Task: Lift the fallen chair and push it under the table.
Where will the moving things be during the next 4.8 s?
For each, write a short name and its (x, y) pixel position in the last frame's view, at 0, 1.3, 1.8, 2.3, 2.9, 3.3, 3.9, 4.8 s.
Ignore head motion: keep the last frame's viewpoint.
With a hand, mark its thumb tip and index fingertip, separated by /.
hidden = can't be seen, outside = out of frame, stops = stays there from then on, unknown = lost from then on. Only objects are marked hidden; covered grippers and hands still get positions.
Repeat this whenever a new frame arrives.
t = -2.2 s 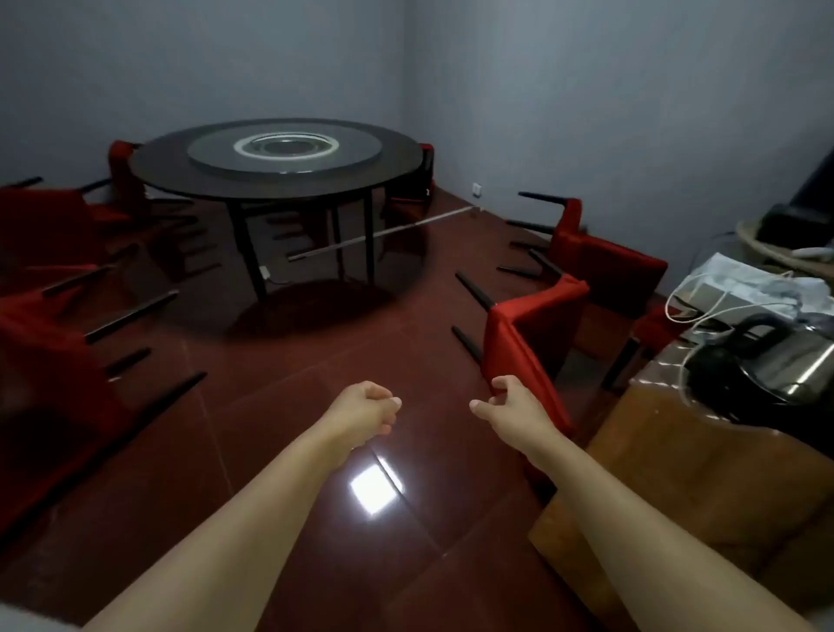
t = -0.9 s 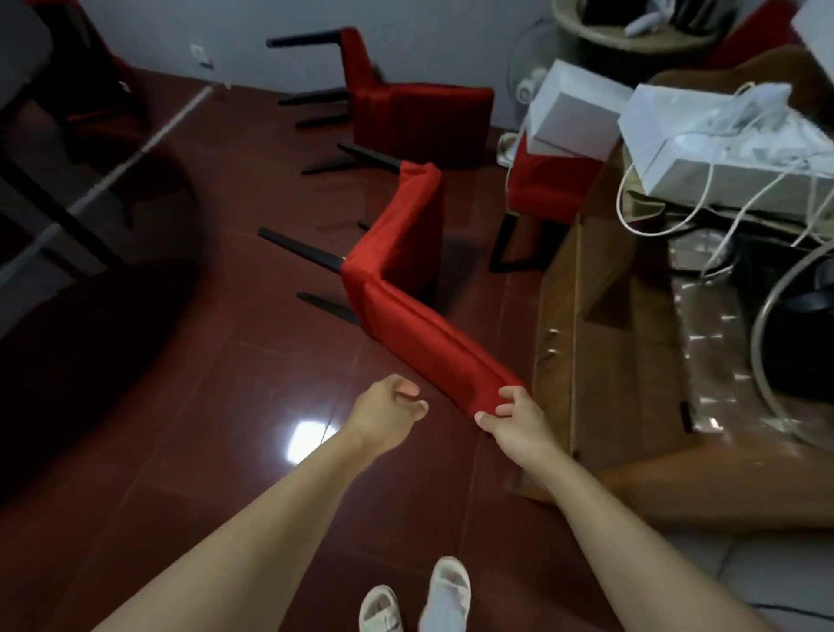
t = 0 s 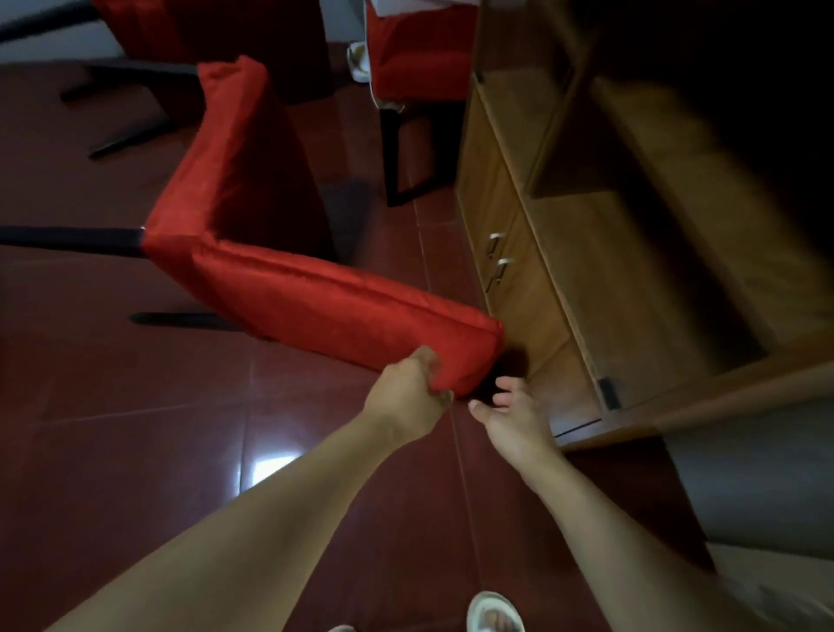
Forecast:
red chair with black legs: (254, 248) (258, 248) (256, 244) (240, 234) (128, 177) (51, 143) outside outside
left hand: (448, 393)/(442, 367) (465, 356)/(494, 305) (459, 342)/(471, 297) (426, 323)/(433, 264) (142, 149)/(79, 20) outside outside outside
right hand: (467, 402)/(492, 379) (466, 361)/(469, 352) (463, 358)/(464, 348) (429, 332)/(453, 309) (207, 241)/(200, 85) outside outside outside

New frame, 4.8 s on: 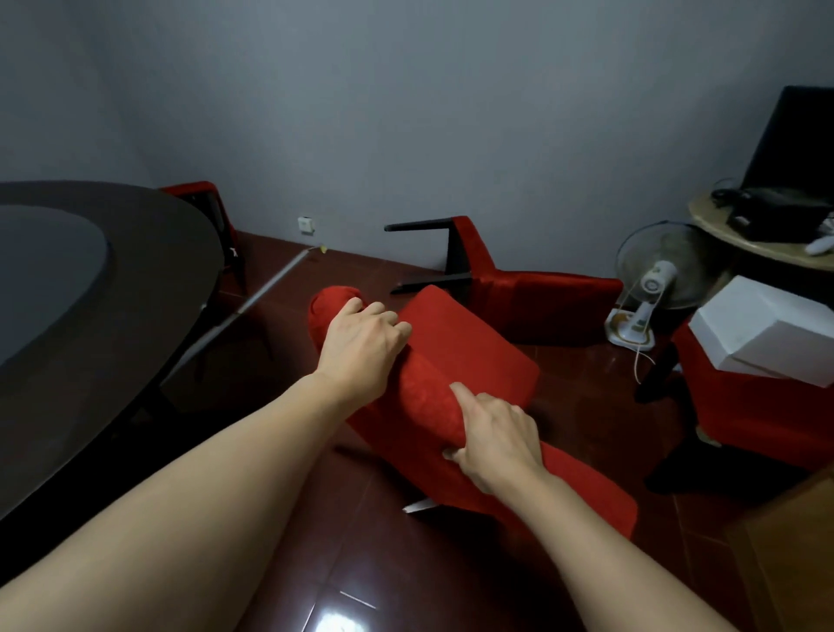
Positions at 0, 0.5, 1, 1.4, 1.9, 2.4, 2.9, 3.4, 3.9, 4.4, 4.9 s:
red chair with black legs: (437, 404) (370, 375) (346, 355) (321, 367) (267, 384) (260, 392) (261, 384) (275, 396) stops
left hand: (385, 368)/(396, 348) (324, 350)/(328, 321) (304, 337)/(303, 310) (278, 352)/(271, 320) (215, 385)/(205, 350) (198, 381)/(201, 343) (244, 380)/(237, 301) (403, 323)/(394, 252) (588, 266)/(575, 216) (617, 230)/(610, 197) (648, 220)/(642, 196)
right hand: (439, 437)/(449, 378) (395, 376)/(393, 337) (376, 342)/(369, 312) (350, 348)/(341, 317) (292, 362)/(276, 333) (281, 379)/(268, 321) (303, 374)/(299, 292) (458, 324)/(463, 244) (617, 271)/(621, 212) (643, 233)/(654, 195) (660, 223)/(669, 197)

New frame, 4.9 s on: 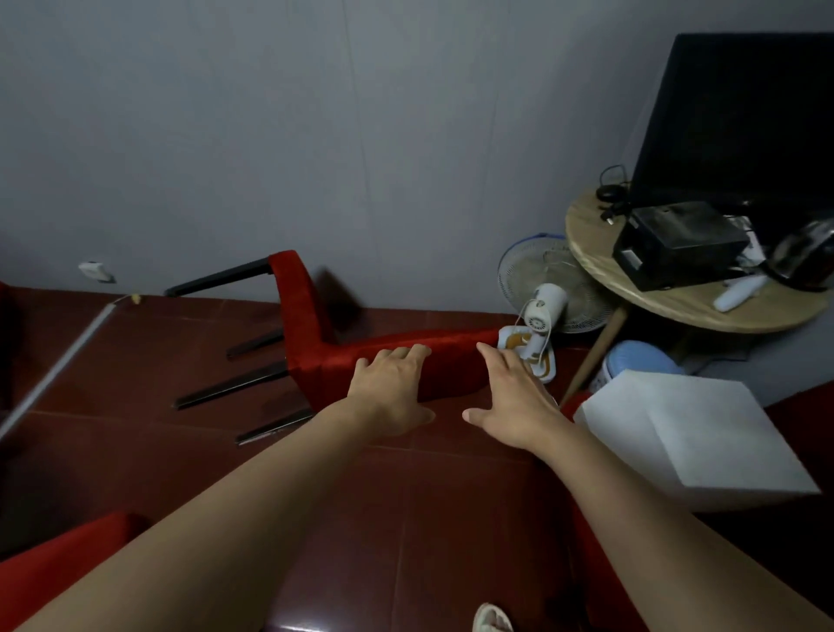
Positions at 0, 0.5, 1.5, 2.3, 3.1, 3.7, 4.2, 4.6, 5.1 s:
red chair with black legs: (341, 365) (341, 365) (341, 365) (370, 349) (372, 350) (353, 345) (312, 319) (260, 304) (165, 298)
left hand: (435, 408)/(429, 339) (466, 355)/(463, 314) (488, 371)/(491, 344) (484, 351)/(495, 325) (475, 342)/(487, 320) (456, 331)/(466, 305) (397, 296)/(399, 259) (307, 268)/(289, 230) (128, 275)/(84, 220)
right hand: (461, 407)/(480, 334) (479, 359)/(495, 318) (485, 373)/(501, 348) (478, 362)/(499, 340) (481, 349)/(491, 337) (466, 340)/(476, 325) (416, 302)/(422, 279) (335, 284)/(331, 254) (161, 263)/(149, 235)

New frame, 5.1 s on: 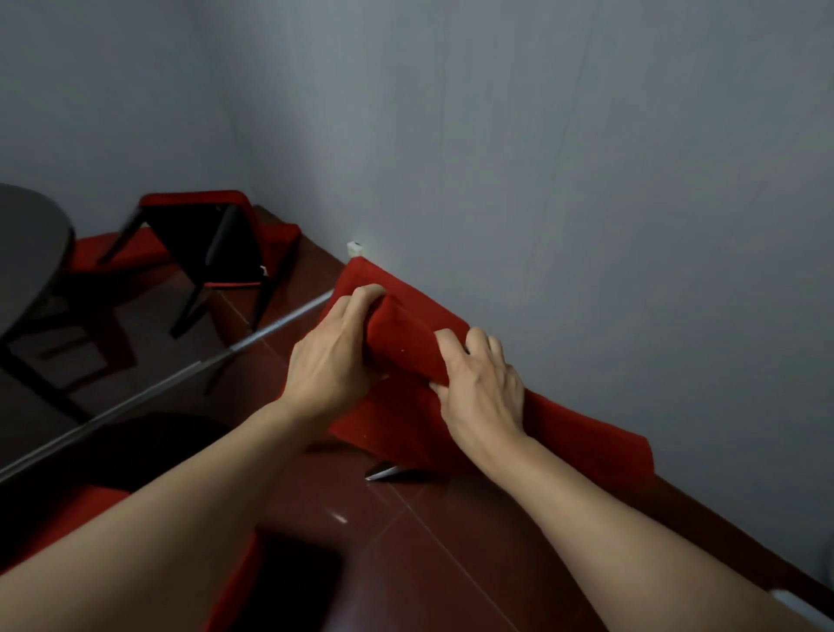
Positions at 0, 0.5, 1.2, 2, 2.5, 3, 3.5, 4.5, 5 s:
red chair with black legs: (404, 378) (345, 356) (305, 353) (208, 360) (192, 358) (190, 348) (309, 401) stops
left hand: (391, 372)/(387, 292) (250, 326)/(257, 274) (221, 318)/(227, 298) (70, 310)/(88, 294) (67, 324)/(78, 287) (101, 309)/(100, 257) (249, 249)/(234, 208) (363, 144)/(347, 124) (350, 117)/(330, 103)
right hand: (432, 370)/(439, 328) (349, 376)/(364, 309) (275, 344)/(272, 295) (123, 326)/(124, 292) (122, 337)/(138, 295) (126, 319)/(147, 257) (280, 258)/(289, 203) (385, 142)/(382, 114) (368, 111)/(359, 91)

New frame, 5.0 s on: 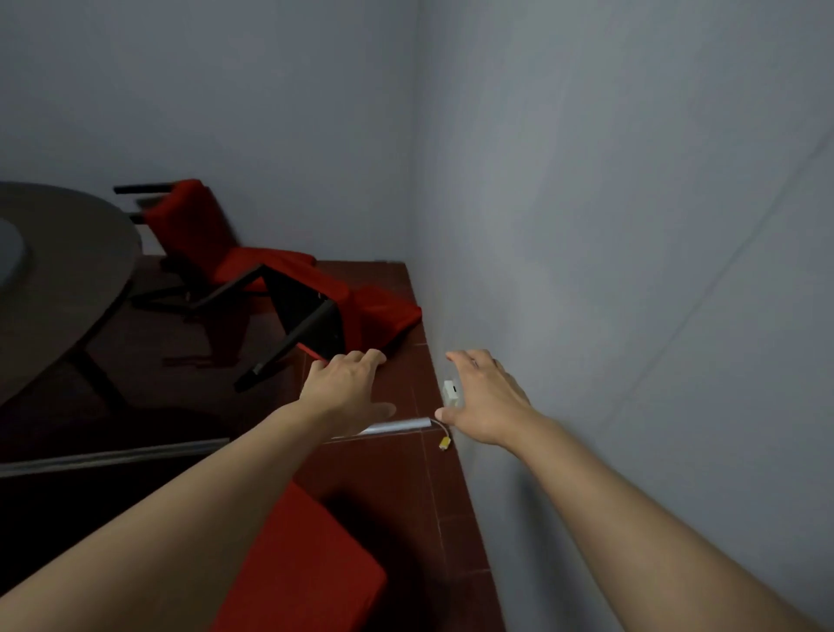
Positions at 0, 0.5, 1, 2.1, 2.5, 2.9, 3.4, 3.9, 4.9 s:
left hand: (397, 401)/(385, 349) (383, 301)/(368, 271) (371, 251)/(356, 232) (364, 205)/(354, 196) (366, 210)/(355, 204) (365, 212)/(354, 207) (356, 188)/(345, 183) (341, 158)/(328, 150) (254, 148)/(240, 146)
right hand: (434, 408)/(447, 346) (411, 306)/(414, 267) (388, 256)/(388, 230) (376, 208)/(379, 194) (375, 218)/(375, 208) (377, 216)/(378, 206) (367, 189)/(367, 180) (353, 163)/(350, 154) (265, 147)/(258, 141)

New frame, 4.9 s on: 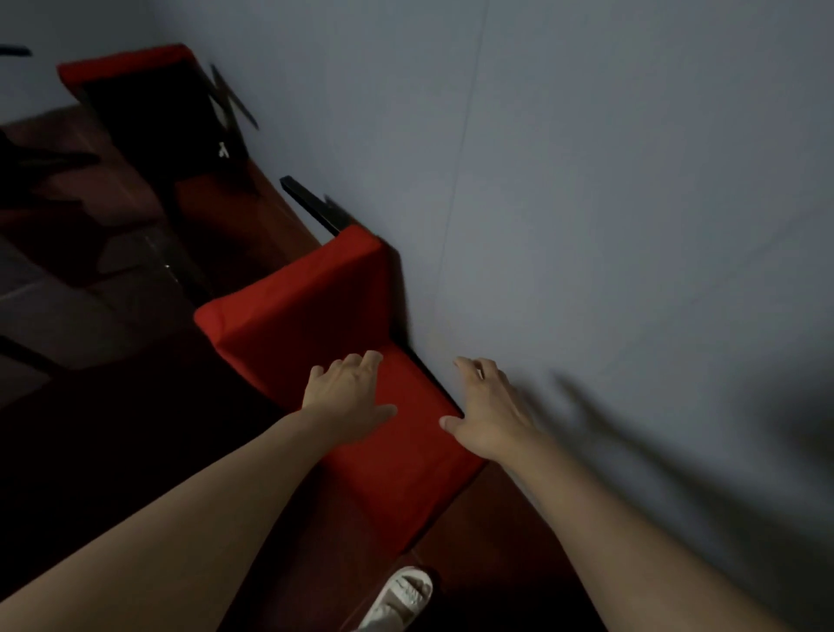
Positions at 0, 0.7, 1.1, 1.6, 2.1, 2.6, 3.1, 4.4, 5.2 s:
red chair with black legs: (345, 358) (345, 358) (345, 358) (345, 358) (345, 358) (345, 358) (345, 358) (375, 414) (376, 415)
left hand: (399, 399)/(379, 346) (441, 405)/(394, 376) (455, 448)/(407, 423) (449, 489)/(407, 466) (441, 494)/(411, 475) (439, 502)/(422, 473) (431, 499)/(427, 474) (436, 508)/(438, 506) (438, 507)/(440, 508)
right hand: (437, 415)/(455, 353) (461, 392)/(438, 333) (476, 439)/(448, 382) (473, 475)/(446, 425) (456, 486)/(434, 449) (456, 489)/(432, 461) (454, 486)/(432, 465) (451, 491)/(430, 469) (453, 484)/(428, 479)

